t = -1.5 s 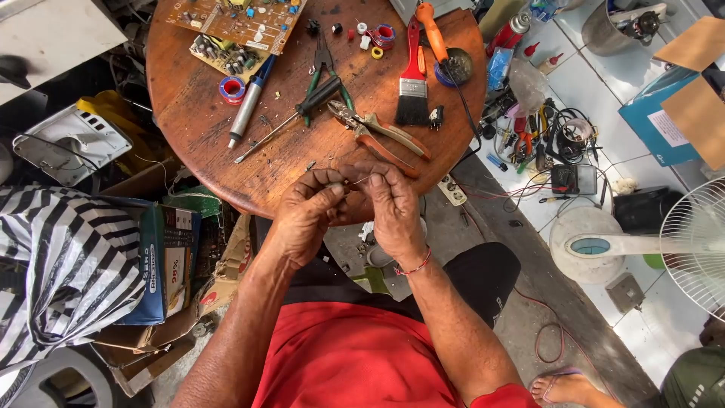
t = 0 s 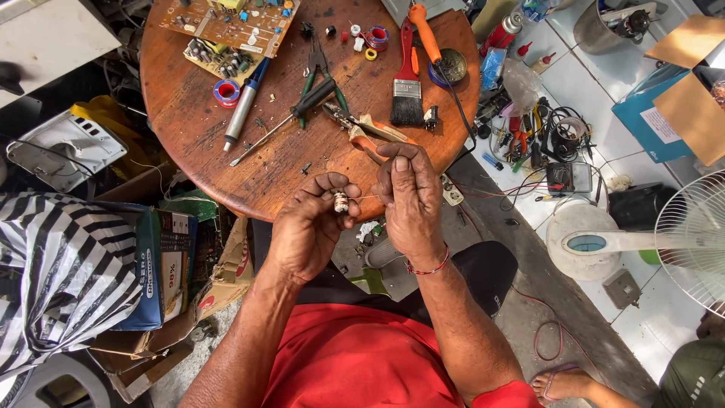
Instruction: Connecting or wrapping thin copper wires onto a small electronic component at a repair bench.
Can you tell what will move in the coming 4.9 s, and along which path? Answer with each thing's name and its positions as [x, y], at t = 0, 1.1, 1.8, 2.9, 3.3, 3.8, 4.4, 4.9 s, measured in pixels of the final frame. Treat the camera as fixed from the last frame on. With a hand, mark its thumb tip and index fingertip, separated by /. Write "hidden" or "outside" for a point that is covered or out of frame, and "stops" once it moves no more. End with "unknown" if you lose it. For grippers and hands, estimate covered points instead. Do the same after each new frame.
small white coil bobbin: [341, 203] [339, 195] [347, 187] [343, 194] [340, 185] [339, 185] [345, 181] [329, 183]
thin copper wire: [365, 197] [389, 194] [395, 191] [402, 193] [402, 189] [404, 186] [414, 186] [415, 187]
left hand: [333, 197]/[345, 182] [358, 196]/[353, 190] [352, 191]/[353, 175] [339, 190]/[350, 176] [336, 180]/[343, 168] [333, 180]/[344, 167] [341, 183]/[342, 168] [338, 186]/[336, 174]
right hand: [401, 159]/[382, 150] [439, 158]/[421, 143] [478, 160]/[460, 142] [497, 157]/[481, 140] [508, 157]/[491, 139] [529, 155]/[515, 136] [546, 155]/[535, 135] [555, 153]/[544, 135]

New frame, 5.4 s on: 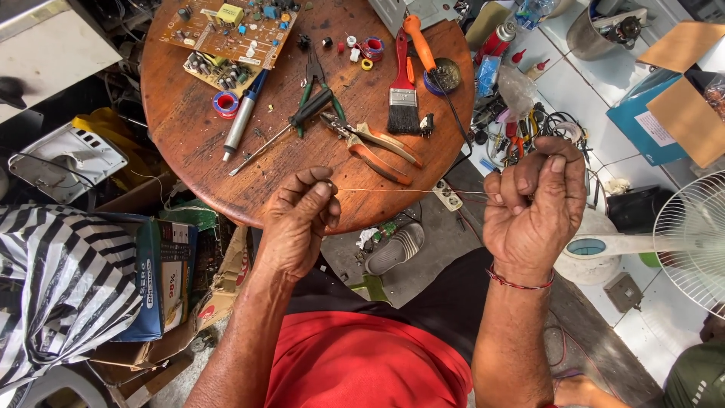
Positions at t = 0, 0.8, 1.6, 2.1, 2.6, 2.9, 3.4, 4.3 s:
small white coil bobbin: [331, 188] [309, 188] [316, 191] [318, 188] [317, 185] [313, 188] [311, 194] [305, 180]
thin copper wire: [411, 192] [413, 194] [419, 194] [424, 191] [426, 189] [428, 191] [430, 192] [420, 191]
left hand: [325, 187]/[328, 175] [324, 189]/[318, 178] [306, 182]/[319, 179] [311, 181]/[306, 181] [319, 191]/[310, 182] [302, 181]/[305, 192] [304, 192]/[314, 185] [304, 186]/[306, 173]
right hand: [556, 160]/[545, 142] [562, 167]/[549, 155] [588, 169]/[574, 161] [603, 166]/[592, 158] [606, 166]/[595, 156] [612, 169]/[603, 160] [622, 169]/[613, 160] [616, 187]/[605, 176]

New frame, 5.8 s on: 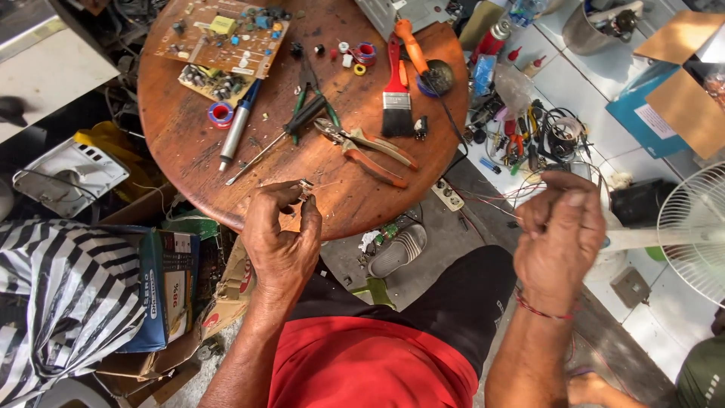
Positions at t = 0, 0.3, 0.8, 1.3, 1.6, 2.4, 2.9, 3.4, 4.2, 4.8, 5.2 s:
small white coil bobbin: [305, 190] [341, 207] [335, 211] [341, 216] [353, 219] [343, 217] [351, 220] [354, 222] [345, 228] [314, 211] [317, 223]
thin copper wire: [413, 197] [402, 203] [379, 213] [354, 225] [356, 228] [361, 235] [370, 239] [372, 236] [373, 232] [380, 226] [385, 222]
left hand: [304, 201]/[301, 197] [339, 215]/[342, 204] [333, 220]/[329, 200] [343, 221]/[335, 212] [356, 231]/[354, 225] [344, 227]/[334, 218] [336, 216]/[338, 235] [352, 226]/[346, 216] [332, 221]/[353, 233] [293, 202]/[312, 214] [344, 226]/[327, 247]
right hand: [572, 193]/[548, 183] [446, 175]/[435, 158] [370, 201]/[351, 193] [361, 225]/[350, 222] [376, 223]/[368, 219] [376, 236]/[364, 234] [384, 232]/[374, 232] [371, 245]/[359, 243] [404, 228]/[390, 227] [363, 273]/[362, 281] [436, 198]/[425, 200]

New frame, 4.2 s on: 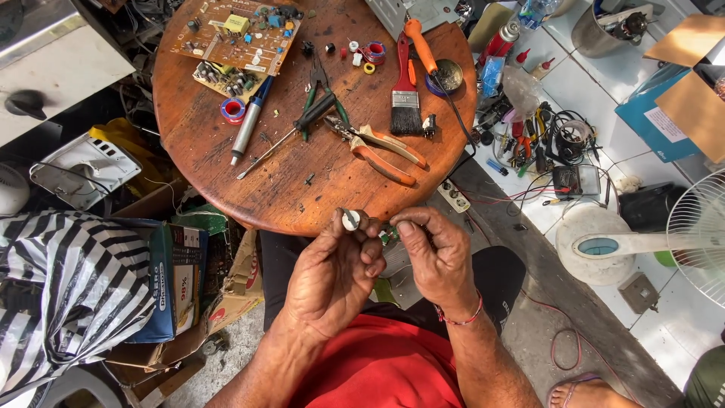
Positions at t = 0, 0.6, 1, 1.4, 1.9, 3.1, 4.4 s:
small white coil bobbin: [351, 220] [321, 203] [323, 215] [326, 226] hidden hidden [377, 192]
thin copper wire: [379, 224] [386, 218] [391, 214] [382, 209] [403, 206] [358, 234] hidden
left hand: [339, 212]/[359, 225] [301, 194]/[320, 206] [350, 218]/[333, 238] [321, 193]/[338, 208] [355, 236]/[363, 247] [354, 241]/[359, 227] [368, 180]/[379, 174]
right hand: [410, 220]/[396, 220] [369, 265]/[368, 272] [442, 192]/[431, 194] [429, 193]/[417, 197] [477, 171]/[464, 168] [365, 233]/[367, 236] [434, 137]/[419, 147]

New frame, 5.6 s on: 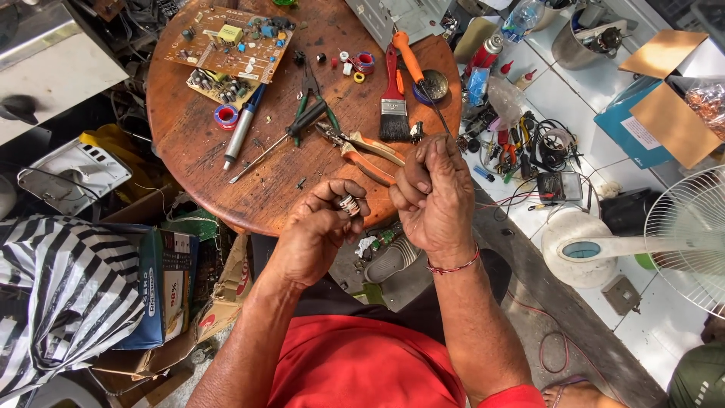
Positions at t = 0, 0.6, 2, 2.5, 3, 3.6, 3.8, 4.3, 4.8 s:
small white coil bobbin: [350, 206] [345, 207] [341, 209] [349, 197] [345, 194] [330, 190] [335, 194] [348, 202] [360, 210]
thin copper wire: [376, 194] [374, 200] hidden [366, 196] [361, 190] [362, 182] [365, 186] [372, 196] [380, 207]
left hand: [349, 218]/[360, 193] [337, 199]/[356, 193] [330, 191]/[340, 184] [354, 196]/[350, 182] [350, 192]/[337, 187] [335, 185]/[335, 176] [353, 192]/[359, 188] [384, 207]/[377, 204] [355, 197]/[368, 194]
right hand: [437, 143]/[425, 159] [448, 144]/[434, 160] [353, 194]/[360, 201] [362, 198]/[373, 196] [372, 182]/[381, 180] [387, 170]/[381, 180] [392, 163]/[375, 180] [419, 153]/[404, 162] [432, 153]/[421, 161]

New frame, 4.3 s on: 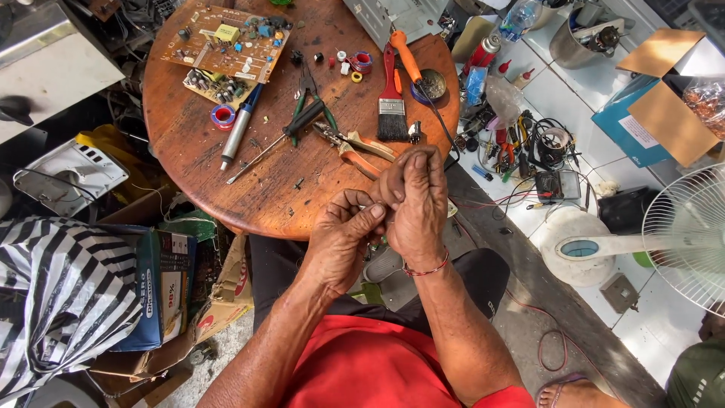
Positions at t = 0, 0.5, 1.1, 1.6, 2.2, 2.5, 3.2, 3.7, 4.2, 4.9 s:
small white coil bobbin: [346, 202] [358, 210] [358, 217] [344, 224] hidden hidden hidden [350, 203] [346, 206] [325, 185]
thin copper wire: [370, 196] [379, 207] [388, 207] [387, 206] hidden hidden hidden hidden hidden [363, 174]
left hand: [383, 207]/[376, 204] [354, 197]/[366, 194] [359, 213]/[365, 204] [331, 206]/[345, 214] [361, 224]/[358, 239] [359, 239]/[350, 248] [360, 203]/[371, 204] [347, 207]/[344, 198] [337, 198]/[339, 197] [320, 175]/[328, 170]
right hand: [417, 152]/[402, 161] [430, 152]/[419, 161] [458, 144]/[441, 157] [478, 137]/[460, 147] [360, 191]/[366, 185] [368, 230]/[369, 221] [387, 173]/[360, 168] [392, 190]/[374, 186] [368, 184]/[362, 181] [410, 133]/[386, 133]

